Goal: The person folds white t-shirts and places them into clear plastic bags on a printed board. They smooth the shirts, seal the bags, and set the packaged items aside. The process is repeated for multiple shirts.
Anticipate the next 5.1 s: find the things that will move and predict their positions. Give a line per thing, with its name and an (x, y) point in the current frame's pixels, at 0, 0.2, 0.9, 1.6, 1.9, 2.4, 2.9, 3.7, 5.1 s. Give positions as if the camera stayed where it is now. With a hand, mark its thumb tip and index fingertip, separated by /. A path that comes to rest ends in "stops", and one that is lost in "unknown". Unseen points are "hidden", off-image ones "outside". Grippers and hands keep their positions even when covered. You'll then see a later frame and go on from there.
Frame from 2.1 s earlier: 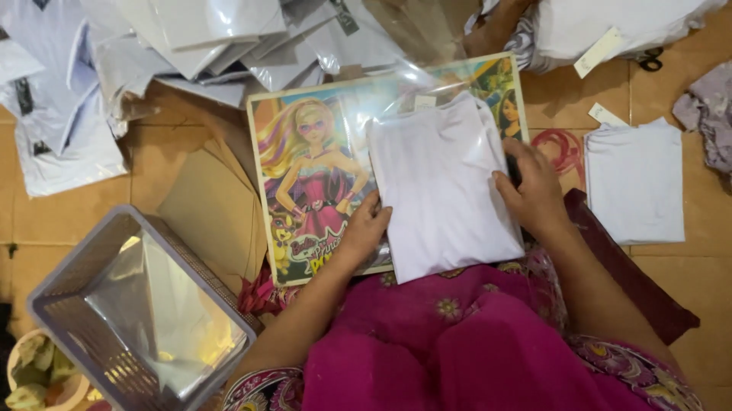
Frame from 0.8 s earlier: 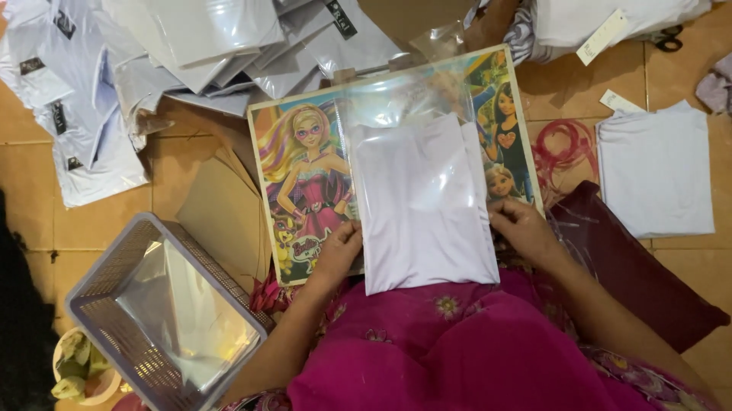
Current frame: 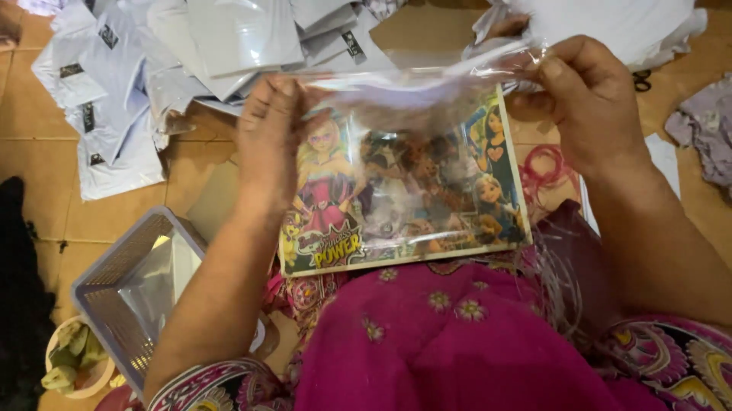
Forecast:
folded white t-shirt: (406, 87) (381, 112) (381, 181) (381, 178) (405, 199) (405, 207) (406, 206) (406, 203) (403, 194)
clear plastic bag: (406, 91) (384, 116) (391, 184) (392, 183) (417, 204) (415, 215) (416, 213) (417, 210) (416, 196)
left hand: (292, 87)/(305, 97) (266, 74)/(279, 81) (468, 227)/(462, 216) (471, 221)/(468, 209) (507, 244)/(502, 231) (414, 208)/(413, 203) (348, 213)/(334, 185) stops
right hand: (548, 62)/(545, 73) (510, 122)/(514, 131) (453, 257)/(453, 259) (455, 235)/(456, 227) (399, 232)/(384, 202) (368, 205)/(358, 184) (377, 200)/(362, 185) (380, 199)/(372, 202) (343, 181)/(349, 149)

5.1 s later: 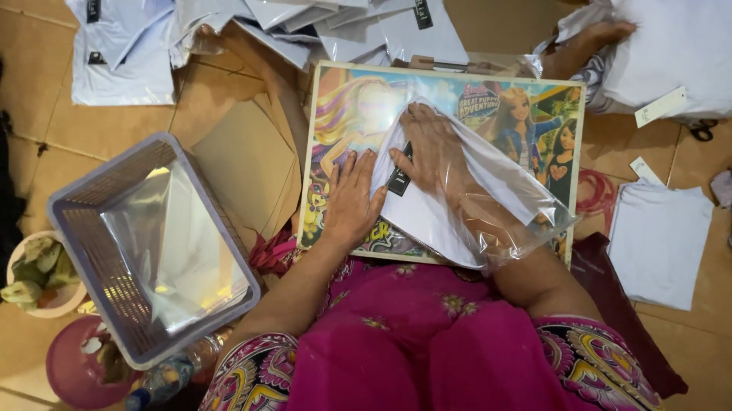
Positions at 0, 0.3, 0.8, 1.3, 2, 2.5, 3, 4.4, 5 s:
folded white t-shirt: (452, 183) (453, 182) (462, 195) (463, 192) (467, 197) (465, 196) (469, 194) (439, 112) (450, 111)
clear plastic bag: (467, 188) (468, 188) (471, 199) (474, 198) (480, 206) (475, 205) (477, 200) (440, 125) (451, 124)
left hand: (386, 188)/(374, 155) (394, 195)/(384, 158) (396, 197)/(390, 162) (387, 181)/(386, 155) (418, 169)/(415, 131) (421, 170)/(415, 131) (420, 164)/(412, 126) (379, 203)/(397, 182) (393, 202)/(417, 185)
right hand: (390, 152)/(404, 117) (391, 152)/(402, 113) (410, 182)/(418, 141) (406, 165)/(414, 125) (445, 194)/(463, 149) (522, 233)/(536, 198) (590, 205)/(585, 187) (515, 197)/(512, 186) (418, 221)/(420, 216)

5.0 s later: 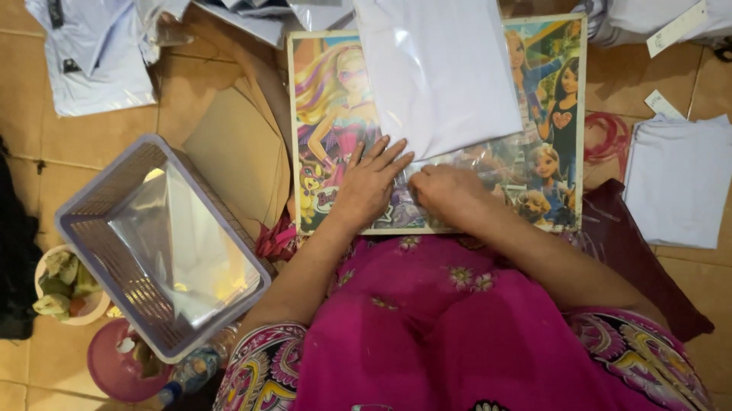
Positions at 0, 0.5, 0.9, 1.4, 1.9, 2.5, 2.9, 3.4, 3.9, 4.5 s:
folded white t-shirt: (439, 71) (443, 62) (445, 67) (436, 104) (438, 104) (445, 104) (439, 113) (440, 101) stops
clear plastic bag: (441, 86) (444, 78) (447, 81) (435, 115) (438, 113) (445, 111) (439, 113) (440, 101) stops
thin adhesive backing strip: hidden (454, 160) (477, 174) (559, 250) hidden hidden hidden hidden hidden hidden
left hand: (390, 177)/(414, 156) (391, 177)/(415, 154) (394, 177)/(416, 156) (385, 211)/(396, 187) (383, 210)/(389, 208) (380, 207)/(388, 206) (386, 192)/(382, 190) (388, 184)/(380, 163) (393, 201)/(390, 162) (392, 203)/(389, 163)
right hand: (419, 193)/(421, 187) (419, 202)/(418, 187) (454, 222)/(449, 206) (566, 289)/(577, 298) (515, 199)/(500, 185) (505, 218)/(502, 190) (505, 178)/(511, 179) (504, 164)/(518, 158) (507, 161)/(517, 154) (517, 159)/(518, 155)

